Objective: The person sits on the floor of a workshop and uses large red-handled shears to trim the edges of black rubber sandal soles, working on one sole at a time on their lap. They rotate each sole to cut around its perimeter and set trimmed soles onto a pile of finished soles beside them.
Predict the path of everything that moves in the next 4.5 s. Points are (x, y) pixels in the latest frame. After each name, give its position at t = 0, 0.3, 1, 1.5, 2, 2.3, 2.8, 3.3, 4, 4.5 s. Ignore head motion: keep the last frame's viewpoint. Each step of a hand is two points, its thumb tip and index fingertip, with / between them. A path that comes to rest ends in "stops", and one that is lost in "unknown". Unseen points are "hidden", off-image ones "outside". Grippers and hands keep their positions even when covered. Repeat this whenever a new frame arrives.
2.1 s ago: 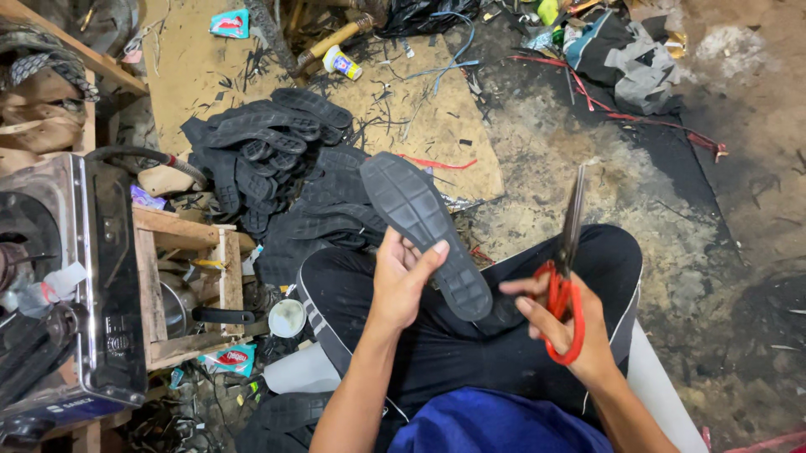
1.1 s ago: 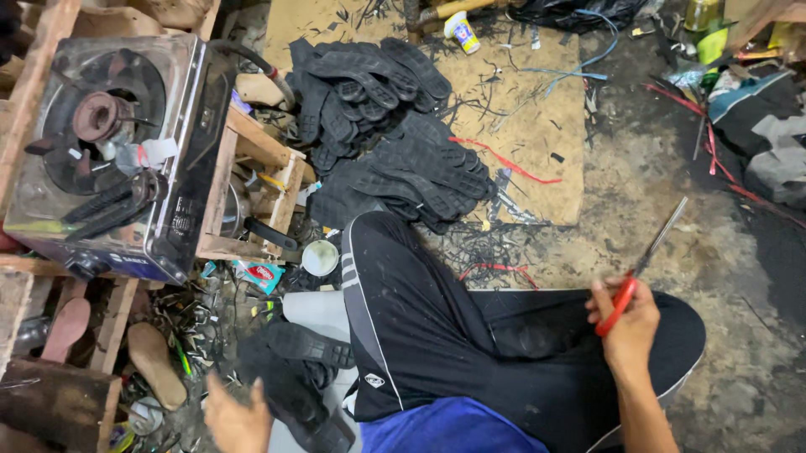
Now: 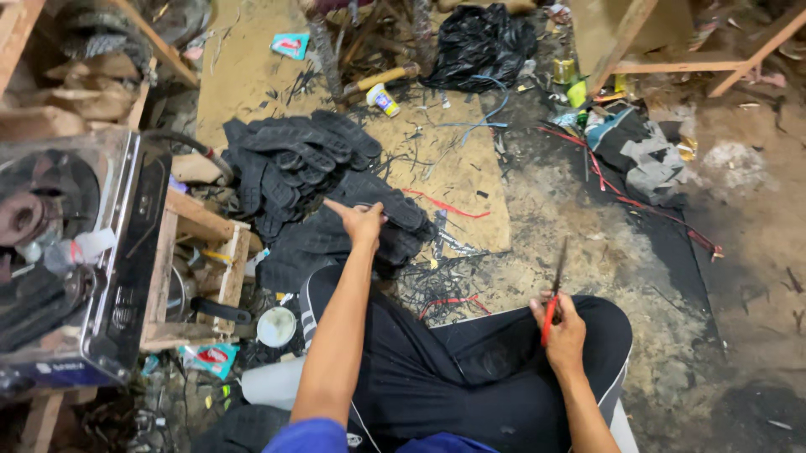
red-handled shears: (554, 296) (534, 323) (519, 363) (511, 356) (504, 353) (502, 351) (500, 348) (500, 338) (501, 338) (493, 359)
black rubber sole: (382, 205) (409, 260) (416, 265) (428, 282) (425, 284) (424, 282) (431, 290) (435, 296) (438, 304) (418, 294)
left hand: (384, 195)/(317, 192) (408, 262)/(407, 251) (432, 281)/(417, 254) (445, 295)/(432, 272) (442, 298)/(430, 276) (438, 296)/(427, 274) (443, 305)/(432, 284) (448, 313)/(437, 293) (448, 324)/(443, 297) (410, 285)/(398, 251)
right hand: (527, 292)/(540, 283) (514, 334)/(531, 333) (518, 394)/(525, 356) (509, 380)/(524, 343) (509, 379)/(515, 337) (504, 378)/(515, 336) (505, 378)/(514, 337) (501, 369)/(517, 332) (498, 368)/(512, 332) (479, 410)/(496, 350)

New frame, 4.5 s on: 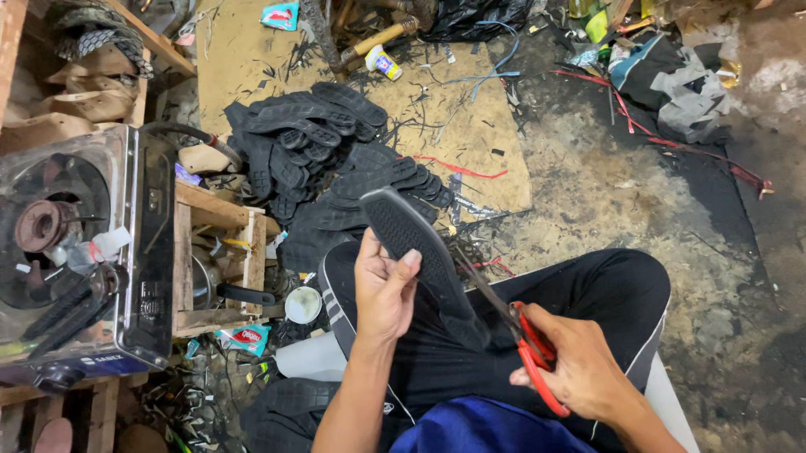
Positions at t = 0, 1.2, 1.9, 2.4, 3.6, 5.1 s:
red-handled shears: (516, 327) (506, 311) (531, 296) (534, 303) (561, 311) (530, 296)
black rubber sole: (426, 264) (440, 277) (446, 279) (453, 287) (457, 285) (426, 232)
left hand: (416, 255)/(399, 219) (424, 263)/(426, 242) (444, 277)/(442, 252) (454, 285)/(457, 264) (457, 286)/(466, 263) (443, 240)/(410, 198)
right hand: (505, 382)/(519, 317) (488, 362)/(514, 297) (511, 349)/(538, 294) (519, 364)/(555, 296) (573, 362)/(587, 291) (516, 337)/(541, 294)

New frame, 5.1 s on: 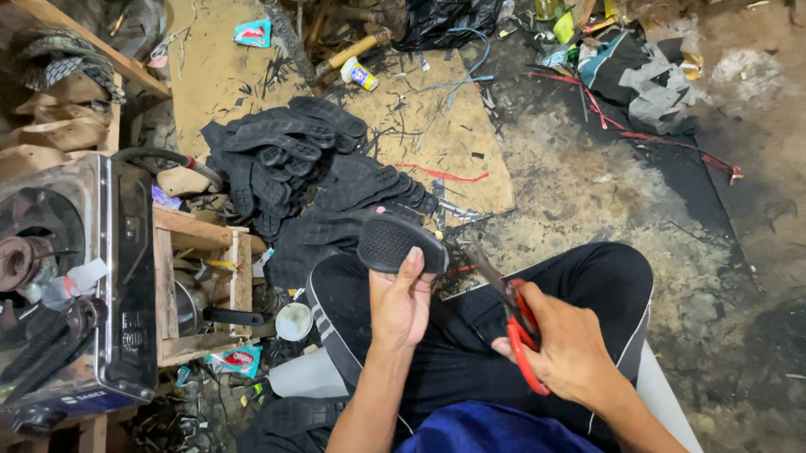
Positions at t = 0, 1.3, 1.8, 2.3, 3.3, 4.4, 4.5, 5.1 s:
red-handled shears: (509, 302) (492, 316) (484, 316) (482, 325) stops
black rubber sole: (401, 247) (377, 238) (384, 246) (381, 241) (386, 251) (414, 295) (412, 294) (422, 303)
left hand: (417, 254)/(383, 213) (405, 261)/(380, 217) (423, 284)/(393, 238) (405, 270)/(390, 237) (404, 277)/(385, 234) (412, 285)/(402, 250) (412, 285)/(402, 249) (408, 282)/(396, 241)
right hand: (497, 345)/(519, 299) (480, 359)/(501, 303) (465, 367)/(495, 306) (470, 371)/(491, 310) (474, 373)/(492, 318) (479, 351)/(494, 325) (478, 351)/(493, 325) (480, 351)/(489, 316)

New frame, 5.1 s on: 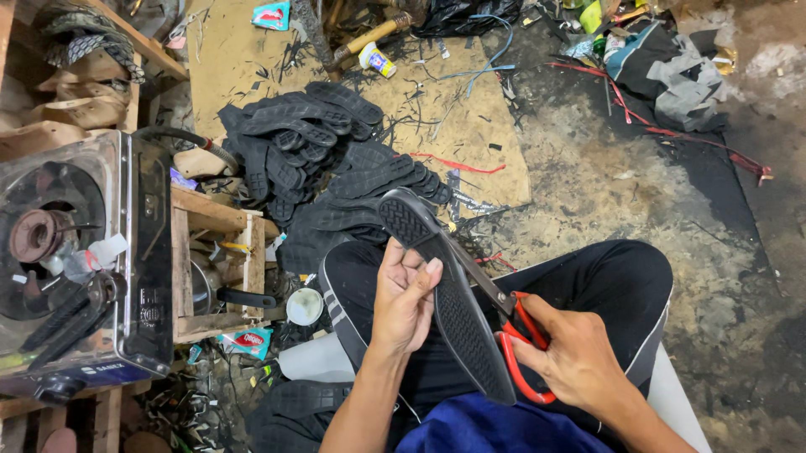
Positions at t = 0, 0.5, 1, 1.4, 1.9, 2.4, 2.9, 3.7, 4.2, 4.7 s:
red-handled shears: (509, 312) (509, 300) (502, 291) (502, 300) (500, 288) (531, 307) (539, 305) (562, 314) (571, 292) (516, 290)
black rubber sole: (450, 288) (441, 292) (464, 307) (444, 285) (458, 307) (438, 269) (442, 272) (459, 273) (418, 173) (411, 235)
left hand: (437, 266)/(424, 224) (426, 270)/(419, 221) (457, 285)/(446, 237) (425, 260)/(414, 230) (444, 274)/(436, 243) (435, 267)/(434, 235) (440, 275)/(450, 247) (442, 278)/(458, 254) (448, 254)/(435, 210) (442, 254)/(423, 214)
right hand: (507, 340)/(516, 305) (501, 335)/(519, 321) (502, 329)/(522, 293) (500, 333)/(520, 297) (494, 324)/(520, 287) (526, 346)/(550, 301) (541, 346)/(551, 289) (573, 358)/(587, 304) (553, 321)/(583, 324) (500, 342)/(534, 286)

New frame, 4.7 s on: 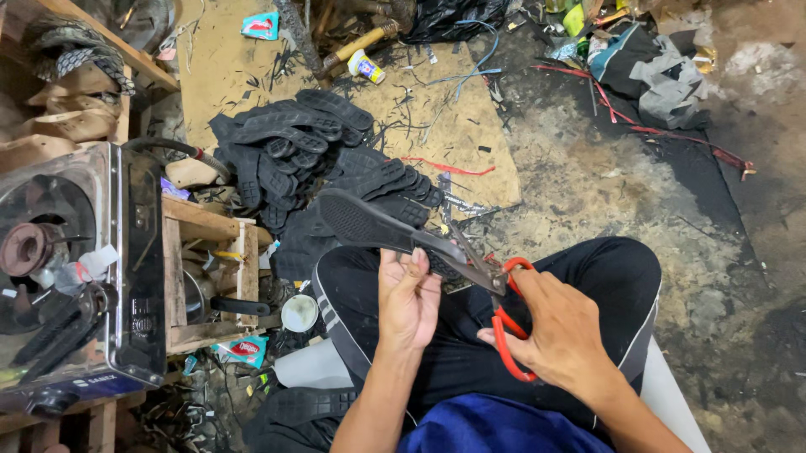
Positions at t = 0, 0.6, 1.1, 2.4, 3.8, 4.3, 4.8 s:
red-handled shears: (496, 284) (492, 288) (503, 300) (509, 281) (518, 280) (481, 270) (542, 251)
black rubber sole: (393, 234) (384, 224) (375, 212) (366, 258) (361, 253) (281, 398) hidden
left hand: (423, 251)/(405, 213) (419, 252)/(398, 215) (407, 250)/(397, 221) (412, 251)/(373, 237) (405, 269)/(355, 210) (257, 402)/(250, 387) (333, 247)/(330, 226)
right hand: (482, 335)/(514, 280) (480, 338)/(514, 287) (493, 350)/(510, 289) (494, 317)/(522, 289) (510, 305)/(524, 291) (477, 292)/(483, 287) (526, 254)/(528, 266)

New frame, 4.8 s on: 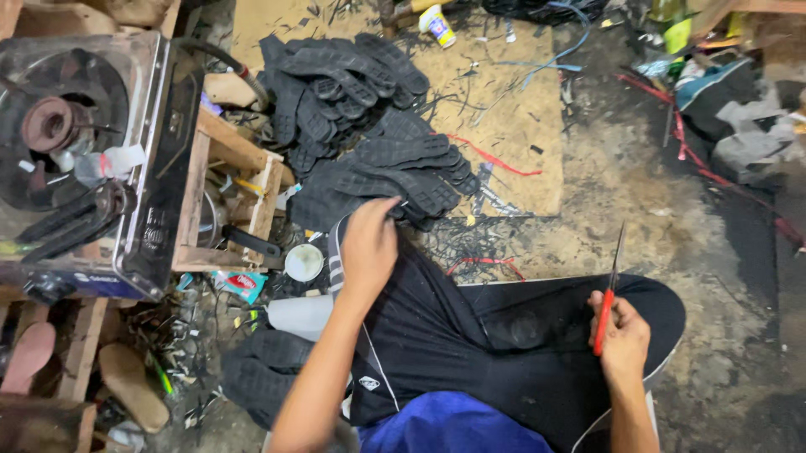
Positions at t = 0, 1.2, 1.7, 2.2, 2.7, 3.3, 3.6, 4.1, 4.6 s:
red-handled shears: (611, 289) (601, 352) (597, 352) (597, 351) (595, 340) (584, 355) (591, 323) (609, 337) (619, 361)
black rubber sole: hidden (528, 275) (532, 280) (547, 315) (547, 336) (539, 323) (550, 349) (515, 310) (527, 293)
left hand: (389, 222)/(394, 199) (520, 253)/(506, 224) (526, 264)/(514, 238) (543, 290)/(538, 253) (549, 307)/(546, 270) (523, 274)/(520, 237) (546, 305)/(545, 268) (523, 297)/(534, 262) (516, 297)/(551, 260)
right hand: (592, 287)/(587, 299) (594, 387)/(612, 349) (582, 381)/(602, 334) (593, 382)/(605, 336) (595, 377)/(607, 333) (579, 387)/(587, 347) (585, 368)/(615, 322) (600, 380)/(638, 341) (614, 405)/(646, 362)

